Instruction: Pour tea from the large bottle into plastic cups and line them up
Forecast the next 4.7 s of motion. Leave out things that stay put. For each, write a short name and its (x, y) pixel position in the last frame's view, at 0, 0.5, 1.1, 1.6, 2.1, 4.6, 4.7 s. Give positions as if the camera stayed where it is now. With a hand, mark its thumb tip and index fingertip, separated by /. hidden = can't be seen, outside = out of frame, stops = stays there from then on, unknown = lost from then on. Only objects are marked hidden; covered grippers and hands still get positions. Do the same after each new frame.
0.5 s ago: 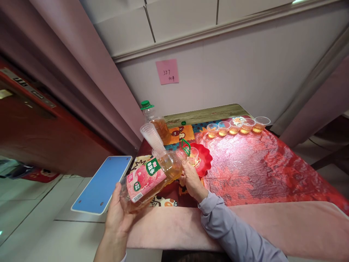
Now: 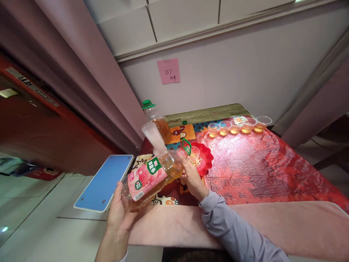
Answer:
large tea bottle with pink label and green handle: (153, 178) (153, 178) (153, 178) (153, 177) (153, 177) (144, 177) (143, 177)
left hand: (125, 181)/(135, 175) (123, 183)/(134, 176) (123, 182)/(134, 176) (124, 182)/(135, 177) (124, 182)/(135, 176) (154, 196)/(139, 183) (153, 195)/(139, 183)
right hand: (183, 158)/(176, 161) (182, 158)/(175, 162) (183, 159)/(176, 162) (183, 159)/(176, 160) (183, 158)/(176, 161) (167, 168)/(171, 152) (173, 164)/(176, 150)

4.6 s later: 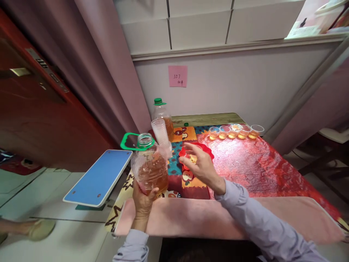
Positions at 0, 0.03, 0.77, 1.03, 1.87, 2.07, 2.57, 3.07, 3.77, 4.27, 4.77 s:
large tea bottle with pink label and green handle: (149, 169) (148, 169) (145, 170) (144, 172) (142, 174) (142, 174) (142, 175) (144, 173) (146, 171) stops
clear plastic cup: (191, 157) (191, 157) (193, 154) (193, 155) (203, 131) (203, 133) stops
right hand: (178, 158)/(181, 145) (183, 155)/(185, 144) (192, 156)/(192, 145) (193, 157)/(191, 146) (201, 129)/(202, 120) (201, 132)/(202, 123) (201, 134)/(202, 124) (200, 133)/(203, 125) (166, 150)/(165, 153) (168, 148)/(166, 149) (167, 145)/(169, 144)

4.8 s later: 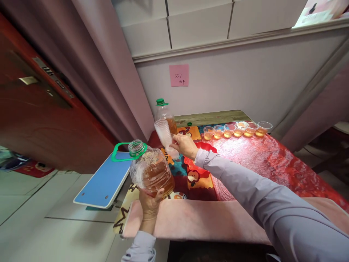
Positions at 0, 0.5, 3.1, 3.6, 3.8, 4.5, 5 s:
large tea bottle with pink label and green handle: (151, 171) (150, 170) (176, 167) (168, 165) (166, 165) (158, 174) (162, 170)
clear plastic cup: (173, 143) (199, 153) hidden hidden hidden (204, 150) (204, 150)
right hand: (171, 145)/(173, 144) (201, 153)/(200, 155) (189, 161)/(189, 149) (189, 156)/(186, 147) (190, 153)/(186, 147) unknown

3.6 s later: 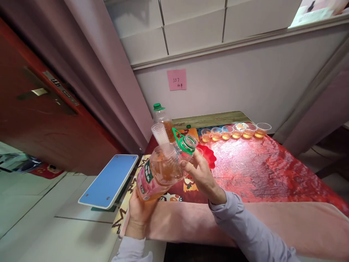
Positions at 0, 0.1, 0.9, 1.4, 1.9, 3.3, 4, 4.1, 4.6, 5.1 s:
large tea bottle with pink label and green handle: (162, 168) (161, 169) (156, 177) (158, 173) stops
left hand: (142, 181)/(152, 171) (134, 182)/(144, 171) (122, 186)/(134, 175) (129, 181)/(134, 173) (130, 179)/(138, 172) (130, 177)/(137, 170) stops

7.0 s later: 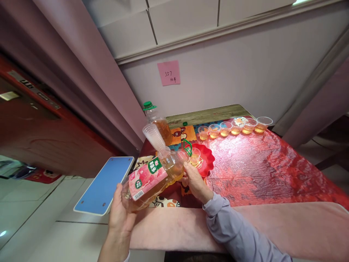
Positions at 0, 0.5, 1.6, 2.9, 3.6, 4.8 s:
large tea bottle with pink label and green handle: (153, 178) (153, 178) (156, 178) (144, 175) (144, 175) (139, 176)
clear plastic cup: (195, 156) (195, 156) (195, 156) (195, 156) (196, 151) (273, 131)
left hand: (124, 184)/(132, 175) (125, 184)/(133, 175) (125, 183)/(135, 175) (159, 192)/(148, 180) (159, 192)/(150, 178) (156, 189)/(149, 181)

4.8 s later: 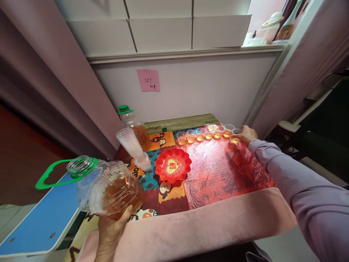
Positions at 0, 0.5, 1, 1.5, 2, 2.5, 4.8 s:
large tea bottle with pink label and green handle: (109, 189) (110, 189) (114, 189) (118, 190) (118, 191) (116, 189) (147, 178)
clear plastic cup: (143, 161) (143, 161) (143, 161) (144, 165) (145, 161) (175, 162) hidden
left hand: (130, 202)/(122, 194) (130, 202)/(121, 195) (133, 205)/(124, 194) (134, 207)/(125, 196) (135, 206)/(126, 193) (134, 205)/(124, 194) (113, 195)/(116, 190)

